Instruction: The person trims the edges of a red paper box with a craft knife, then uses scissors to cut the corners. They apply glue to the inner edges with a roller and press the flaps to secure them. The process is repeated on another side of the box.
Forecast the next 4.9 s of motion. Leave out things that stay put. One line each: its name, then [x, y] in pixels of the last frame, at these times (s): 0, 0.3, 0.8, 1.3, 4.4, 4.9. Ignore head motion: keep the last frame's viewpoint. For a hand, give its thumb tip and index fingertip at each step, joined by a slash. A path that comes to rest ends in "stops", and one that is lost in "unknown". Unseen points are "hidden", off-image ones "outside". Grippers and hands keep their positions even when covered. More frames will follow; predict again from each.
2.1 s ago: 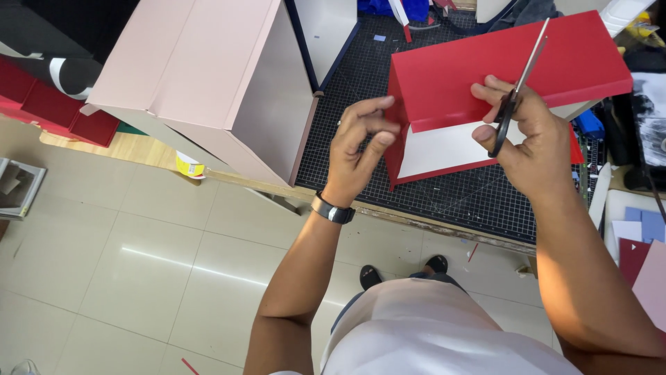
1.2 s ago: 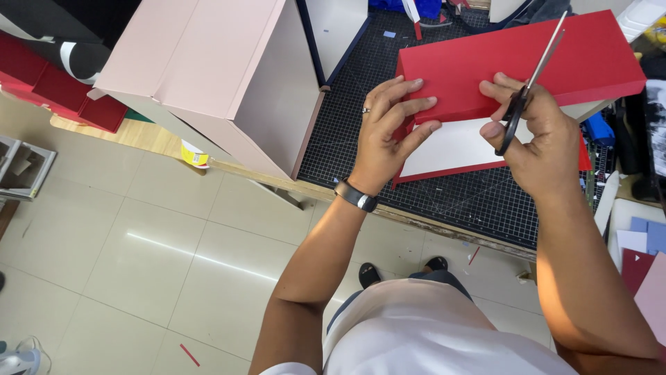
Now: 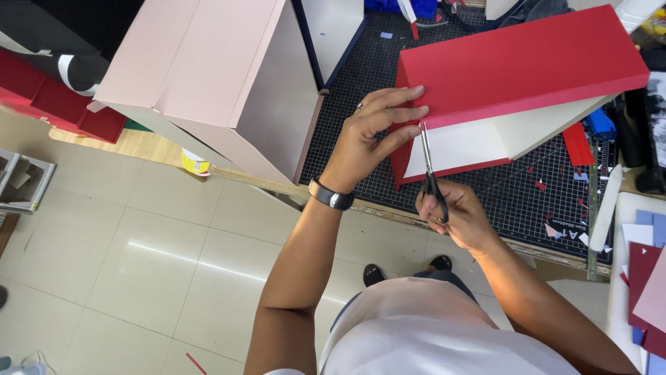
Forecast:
red paper box with white interior: [505, 92] [506, 91] [504, 93] [503, 94] [395, 150] [395, 150]
small black-handled scissors: [431, 177] [432, 177] [436, 177] [474, 169] hidden hidden
gold ribbon spool: hidden hidden hidden hidden [190, 159] [184, 148]
left hand: [423, 131]/[428, 110] [424, 132]/[430, 110] [424, 131]/[428, 111] [421, 133]/[427, 114] [200, 167]/[189, 176] [177, 154]/[180, 161]
right hand: [421, 198]/[423, 214] [422, 197]/[424, 217] [427, 196]/[429, 224] [451, 191]/[459, 201] unknown

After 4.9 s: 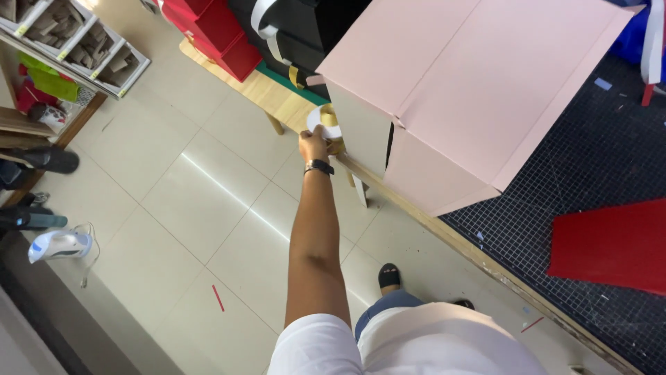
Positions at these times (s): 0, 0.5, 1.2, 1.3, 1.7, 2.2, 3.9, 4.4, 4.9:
gold ribbon spool: [326, 122] [293, 146] [470, 297] [500, 303] [578, 312] [588, 329] hidden outside hidden
left hand: [318, 127]/[315, 133] [274, 156]/[274, 162] [451, 281]/[445, 277] [488, 285]/[480, 275] [594, 352]/[578, 259] outside/[596, 289] [304, 211]/[285, 221] unknown

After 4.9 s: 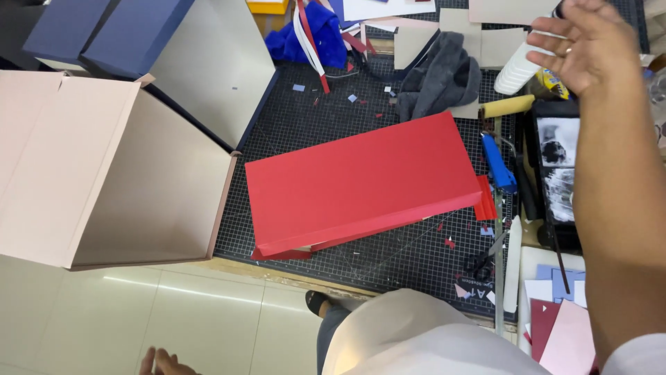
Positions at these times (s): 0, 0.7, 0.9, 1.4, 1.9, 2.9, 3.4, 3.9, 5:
red paper box with white interior: [362, 187] [370, 179] [366, 170] [350, 213] [361, 215] [362, 214] [363, 212] [360, 214] [367, 217]
glue roller with yellow handle: [569, 239] [569, 239] [569, 239] [569, 239] [569, 239] [612, 229] [627, 182] [595, 175] [441, 165]
right hand: [569, 6]/[574, 5] [419, 247]/[402, 174] [394, 191]/[366, 171] [422, 218]/[426, 214] [448, 254]/[451, 250] [595, 250]/[613, 238] [614, 197]/[619, 189] [589, 190]/[590, 177] [451, 208]/[452, 192]

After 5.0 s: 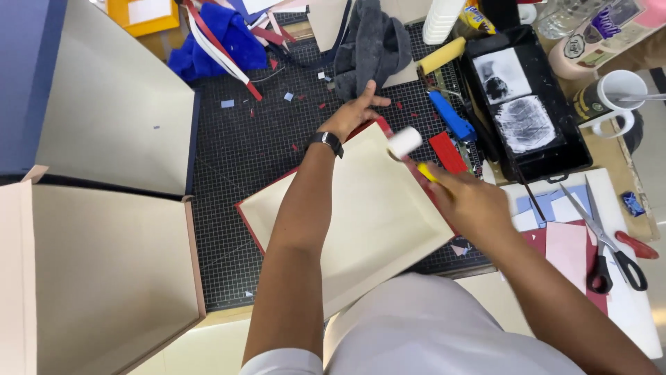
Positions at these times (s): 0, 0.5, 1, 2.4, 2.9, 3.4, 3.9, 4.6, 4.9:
glue roller with yellow handle: [418, 162] [415, 155] [403, 133] [456, 206] [475, 220] [476, 214] [486, 231] [493, 241] [486, 233]
left hand: [366, 81]/[386, 101] [363, 80]/[382, 100] [359, 130]/[371, 95] stops
right hand: [433, 188]/[428, 171] [429, 171]/[421, 157] [418, 152]/[412, 138] [475, 225]/[463, 203] [494, 237]/[481, 217] [500, 241]/[489, 219] [515, 255]/[500, 231] [523, 265]/[510, 242] [519, 256]/[507, 233]

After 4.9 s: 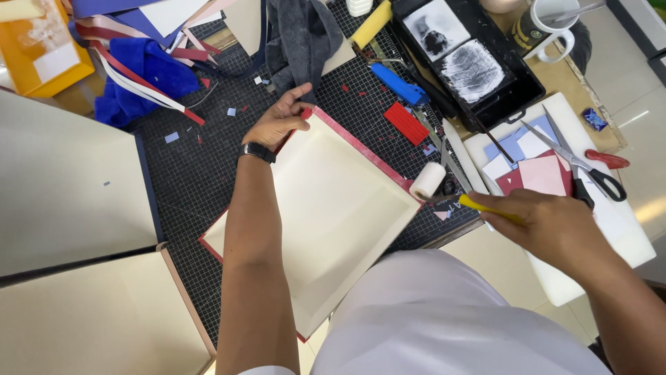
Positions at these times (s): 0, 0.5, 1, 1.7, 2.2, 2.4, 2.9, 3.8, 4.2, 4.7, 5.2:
red paper box with white interior: [311, 217] [314, 211] [314, 211] [314, 211] [311, 212] [290, 231] [272, 245] [279, 256] [275, 246] [270, 246] [276, 243]
glue roller with yellow handle: [458, 199] [510, 79] [499, 83] stops
dark grey cloth: [302, 44] [302, 44] [306, 36] [320, 40] [360, 44] [382, 46] [332, 160] [322, 140] [299, 50] [313, 96] [313, 96]
red plastic scraper: [406, 123] [406, 123] [406, 123] [406, 123] [406, 123] [406, 123] [406, 123] [406, 123] [406, 123] [395, 123] [364, 150]
left hand: [309, 126]/[312, 86] [292, 83]/[286, 60] [308, 66]/[304, 65] [351, 129]/[332, 95] [402, 233]/[406, 216] [395, 272]/[396, 251] [374, 328]/[375, 304] [375, 332]/[380, 315] [370, 291]/[372, 275] [365, 191]/[317, 172] [359, 197]/[319, 171]
right hand: [494, 214]/[477, 194] [518, 99]/[523, 80] [451, 84]/[451, 67] [354, 19]/[361, 19] unknown

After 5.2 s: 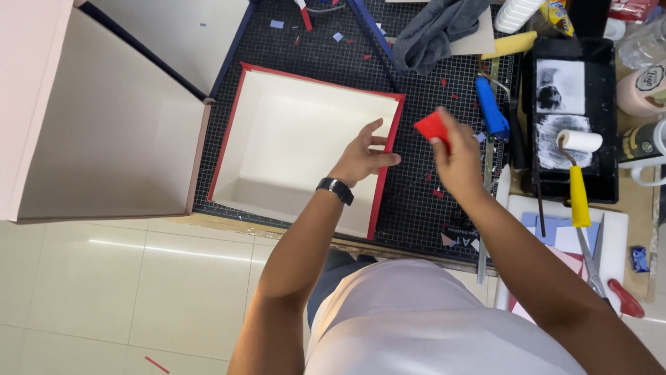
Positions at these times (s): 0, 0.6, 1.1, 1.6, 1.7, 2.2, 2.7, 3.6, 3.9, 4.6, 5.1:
red paper box with white interior: [307, 151] [310, 152] [312, 149] [336, 148] [341, 149] [339, 154] [336, 154] [333, 144] [327, 153] [322, 159] [320, 165]
red plastic scraper: [433, 128] [390, 199] [368, 233] [469, 197] [467, 197] [473, 204] stops
left hand: [401, 162]/[380, 123] [393, 144]/[388, 127] [404, 164]/[400, 131] [364, 238]/[392, 210] [354, 235]/[384, 207] [368, 233]/[365, 232] [368, 233]/[365, 227] [343, 229]/[340, 222] [324, 227]/[326, 217] [289, 217]/[287, 210] [272, 215]/[267, 209]
right hand: [436, 138]/[443, 109] [402, 202]/[396, 177] [380, 241]/[375, 217] [466, 210]/[482, 189] [460, 203]/[474, 186] [401, 193]/[407, 182] [384, 238]/[381, 239] [383, 232]/[377, 227] [345, 222]/[343, 221] [294, 216]/[291, 217] [276, 214]/[275, 213]

